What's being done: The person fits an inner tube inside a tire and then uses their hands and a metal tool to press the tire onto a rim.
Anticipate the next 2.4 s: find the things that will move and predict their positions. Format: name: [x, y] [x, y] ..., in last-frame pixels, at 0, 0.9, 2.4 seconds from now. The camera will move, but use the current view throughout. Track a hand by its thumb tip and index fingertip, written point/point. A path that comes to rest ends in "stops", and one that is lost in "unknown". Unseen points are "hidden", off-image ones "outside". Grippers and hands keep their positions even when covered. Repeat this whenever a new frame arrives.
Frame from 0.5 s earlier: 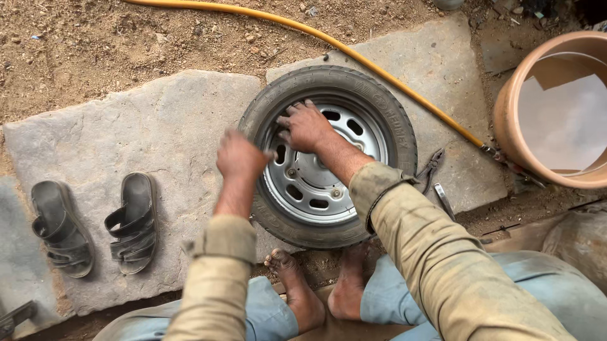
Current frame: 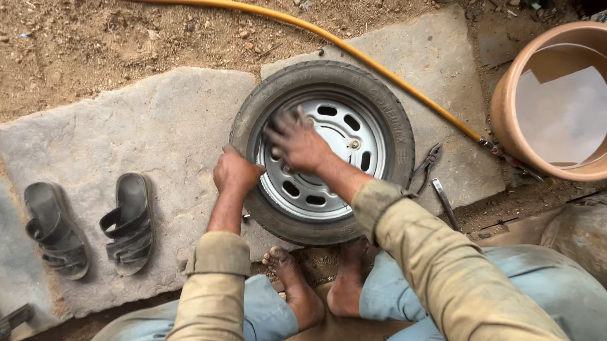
left hand: [265, 168]/[232, 152] [265, 166]/[232, 146] [330, 323]/[321, 304]
right hand: [273, 156]/[265, 131] [280, 168]/[258, 152] [399, 205]/[402, 190]

